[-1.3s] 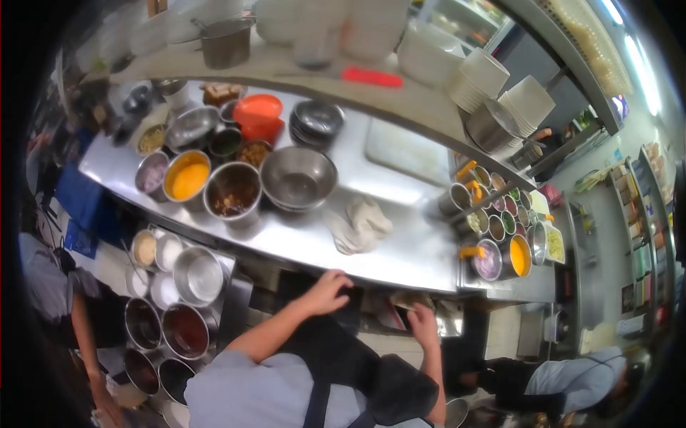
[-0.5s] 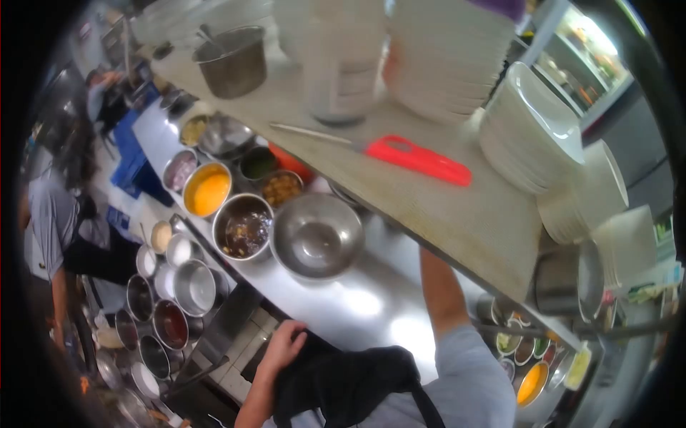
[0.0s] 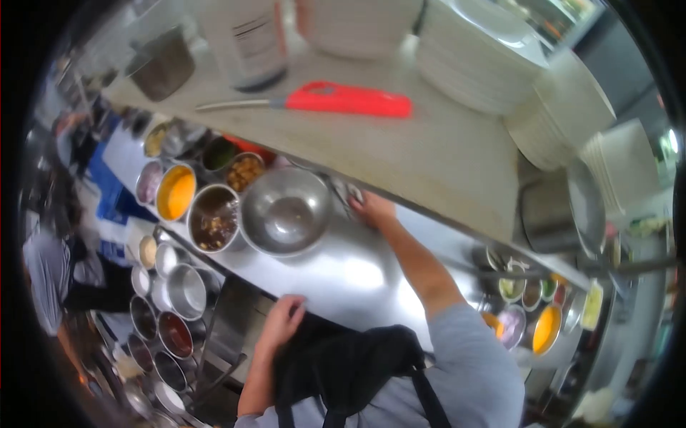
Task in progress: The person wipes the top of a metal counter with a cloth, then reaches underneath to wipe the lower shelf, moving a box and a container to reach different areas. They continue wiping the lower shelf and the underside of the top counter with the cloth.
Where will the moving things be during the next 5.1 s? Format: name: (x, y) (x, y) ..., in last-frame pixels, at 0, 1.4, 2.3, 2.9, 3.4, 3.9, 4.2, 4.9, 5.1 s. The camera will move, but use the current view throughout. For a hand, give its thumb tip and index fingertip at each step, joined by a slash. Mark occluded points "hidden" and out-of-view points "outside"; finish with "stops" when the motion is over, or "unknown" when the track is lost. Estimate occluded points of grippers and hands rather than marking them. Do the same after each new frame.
white cleaning cloth: (352, 196) (450, 251) (440, 364) (392, 295) (435, 305) (363, 196) (358, 218) (309, 198) (312, 208)
large steel mixing bowl: (285, 211) (285, 211) (285, 211) (285, 211) (285, 211) (286, 212) (279, 248) (218, 325) (215, 333)
left hand: (303, 310)/(303, 301) (320, 317)/(323, 308) (287, 334)/(291, 325) (254, 354)/(258, 348) (272, 329)/(276, 319) (277, 250)/(284, 247) (267, 290)/(269, 280) (213, 364)/(211, 350) (211, 368)/(208, 355)
right hand: (351, 204)/(357, 185) (453, 240)/(446, 236) (444, 361)/(452, 349) (371, 298)/(386, 287) (422, 294)/(440, 290) (358, 196)/(367, 179) (343, 242)/(349, 223) (309, 215)/(307, 199) (315, 201)/(314, 182)

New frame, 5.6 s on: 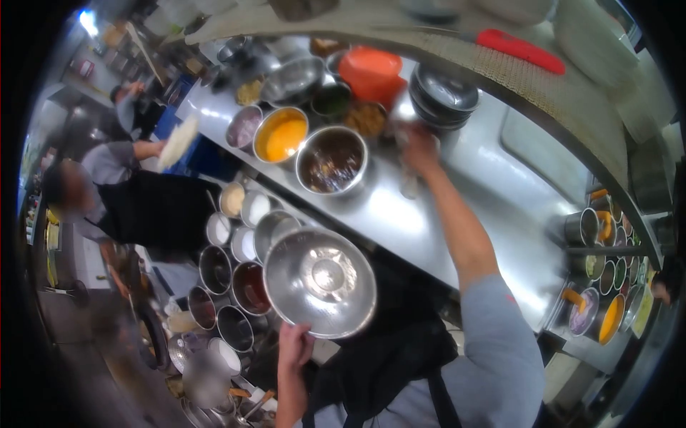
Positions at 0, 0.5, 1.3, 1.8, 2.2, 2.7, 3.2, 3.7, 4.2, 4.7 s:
white cleaning cloth: (407, 144) (405, 156) (369, 218) (437, 208) (386, 228) (378, 231) (521, 324) (511, 201) (438, 158) (411, 220)
large steel mixing bowl: (319, 282) (317, 285) (308, 307) (299, 309) (302, 303) (308, 296) (359, 272) (327, 273) (341, 258) (340, 262)
left hand: (306, 324)/(303, 309) (304, 329)/(301, 310) (295, 344)/(292, 323) (290, 346)/(286, 326) (291, 341)/(288, 322) (291, 335)/(290, 314) (322, 303)/(328, 279) (303, 312)/(304, 295) (322, 303)/(321, 285) (312, 306)/(314, 284)
right hand: (405, 143)/(401, 127) (406, 166)/(402, 147) (371, 217)/(364, 200) (449, 204)/(442, 182) (377, 222)/(378, 200) (364, 238)/(354, 223) (521, 324)/(536, 314) (514, 194)/(529, 189) (432, 162)/(438, 147) (409, 223)/(406, 205)

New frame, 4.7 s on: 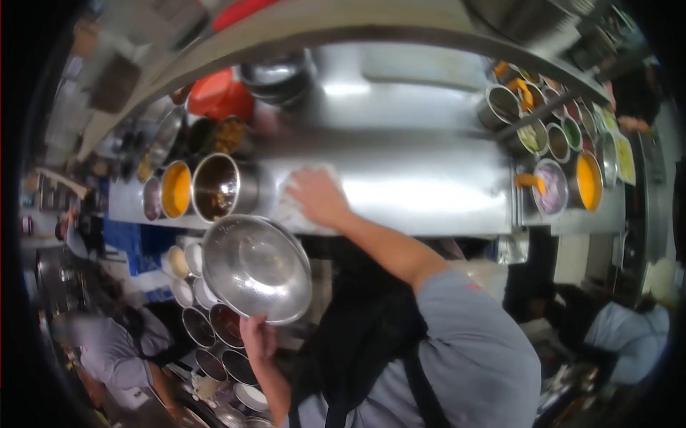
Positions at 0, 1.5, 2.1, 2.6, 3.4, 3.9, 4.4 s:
white cleaning cloth: (303, 198) (426, 227) (315, 220) (317, 155) (470, 180) (356, 212) (343, 222)
large steel mixing bowl: (257, 269) (268, 304) (253, 306) (262, 279) (289, 157) (283, 150) (283, 150)
left hand: (260, 316)/(253, 297) (263, 343)/(257, 324) (260, 344)/(254, 328) (269, 322)/(264, 307) (286, 198)/(288, 192) (257, 279)/(270, 281) (276, 311)/(283, 312)
right hand: (303, 202)/(290, 188) (423, 240)/(426, 219) (314, 239)/(296, 223) (307, 154)/(300, 139) (476, 171)/(487, 157) (341, 211)/(353, 187) (335, 240)/(329, 219)

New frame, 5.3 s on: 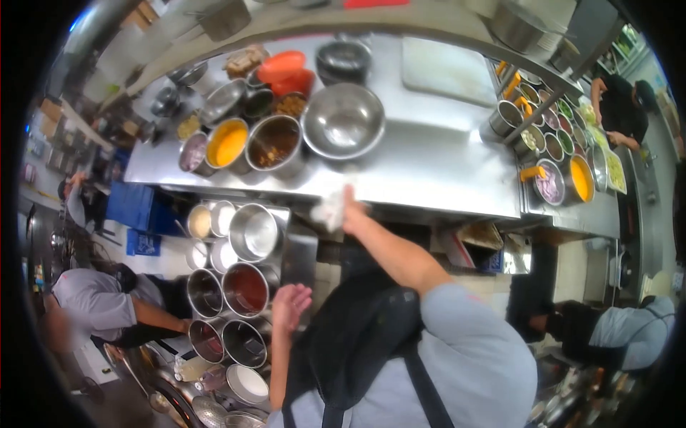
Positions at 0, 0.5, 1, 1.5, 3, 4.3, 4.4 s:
white cleaning cloth: (331, 211) (370, 225) (438, 167) (382, 101) (437, 177) (507, 197) (493, 191)
large steel mixing bowl: (343, 121) (343, 121) (343, 121) (345, 175) (291, 252) (339, 171) (342, 162)
left hand: (291, 286)/(293, 286) (303, 281)/(305, 282) (332, 159)/(333, 163) (338, 212)/(329, 201) (289, 297)/(283, 280) (329, 208)/(329, 197) (333, 199)/(332, 189)
right hand: (348, 186)/(339, 195) (368, 208)/(365, 204) (461, 154)/(471, 146) (381, 107)/(379, 97) (416, 174)/(434, 161) (520, 186)/(526, 177) (508, 183)/(524, 175)

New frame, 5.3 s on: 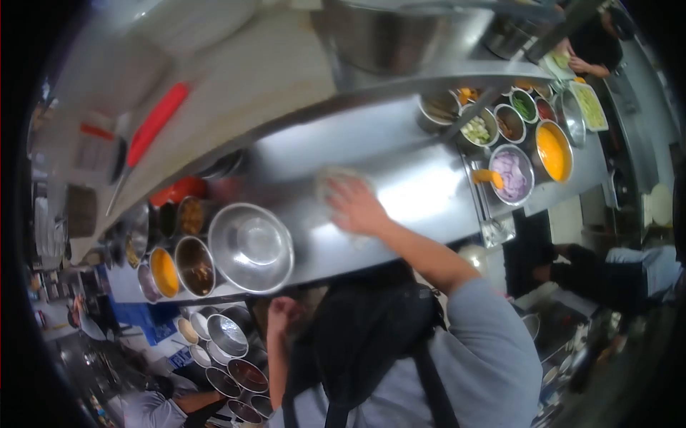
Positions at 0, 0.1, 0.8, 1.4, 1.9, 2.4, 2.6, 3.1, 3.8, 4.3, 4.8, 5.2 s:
white cleaning cloth: (339, 190) (390, 190) (308, 316) (438, 340) (473, 371) (416, 335) (405, 329) (434, 364) (349, 345) (335, 302) (342, 282) (355, 282)
left hand: (290, 299)/(291, 302) (289, 298)/(290, 300) (287, 327)/(288, 326) (334, 332)/(330, 328) (438, 333)/(445, 320) (424, 344)/(421, 320) (378, 299)/(366, 285) (411, 298)/(419, 299) (333, 301)/(343, 305) (322, 275)/(324, 269) (320, 255)/(310, 245) (331, 235)/(320, 223)
right hand: (334, 219)/(329, 198) (374, 190)/(381, 169) (308, 298)/(304, 292) (436, 315)/(436, 309) (494, 360)/(492, 354) (432, 304)/(415, 304) (403, 299)/(398, 299) (423, 318)/(411, 310) (412, 332)/(415, 324) (432, 228)/(429, 220) (417, 233)/(418, 225) (416, 234)/(418, 225)

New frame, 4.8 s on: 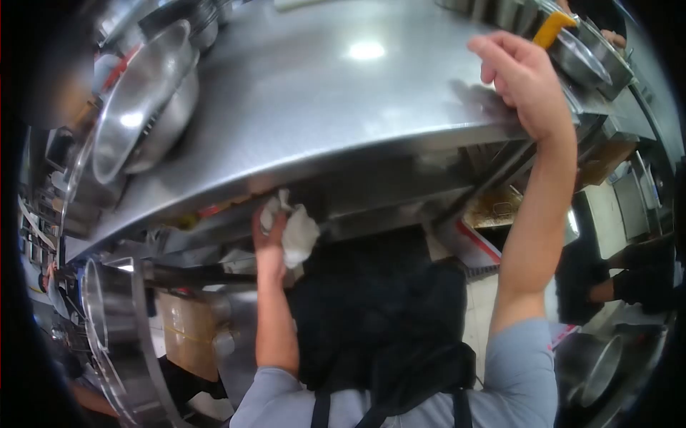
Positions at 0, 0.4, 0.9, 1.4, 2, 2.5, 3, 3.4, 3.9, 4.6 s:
white cleaning cloth: (294, 230) (321, 216) (316, 221) (334, 177) (403, 196) (346, 202) (350, 205) (404, 181) (394, 175) hidden
long brown cardboard box: (225, 205) (225, 205) (230, 200) (231, 198) (232, 199) (235, 193) (235, 193) (235, 193) (235, 193) hidden
left hand: (281, 213)/(270, 201) (304, 171)/(291, 159) (277, 194)/(270, 187) (274, 194)/(271, 190) (274, 196)/(271, 189) (270, 197)/(268, 191) (259, 207)/(258, 203) (416, 175)/(403, 150) (376, 127)/(365, 117) (321, 185)/(308, 175)
right hand: (476, 42)/(473, 54) (474, 41)/(473, 54) (429, 241)/(418, 227) (310, 174)/(316, 156) (403, 208)/(406, 187) (358, 224)/(346, 201) (348, 224)/(344, 201) (368, 201)/(379, 170) (377, 183)/(382, 158) (400, 116)/(406, 105)

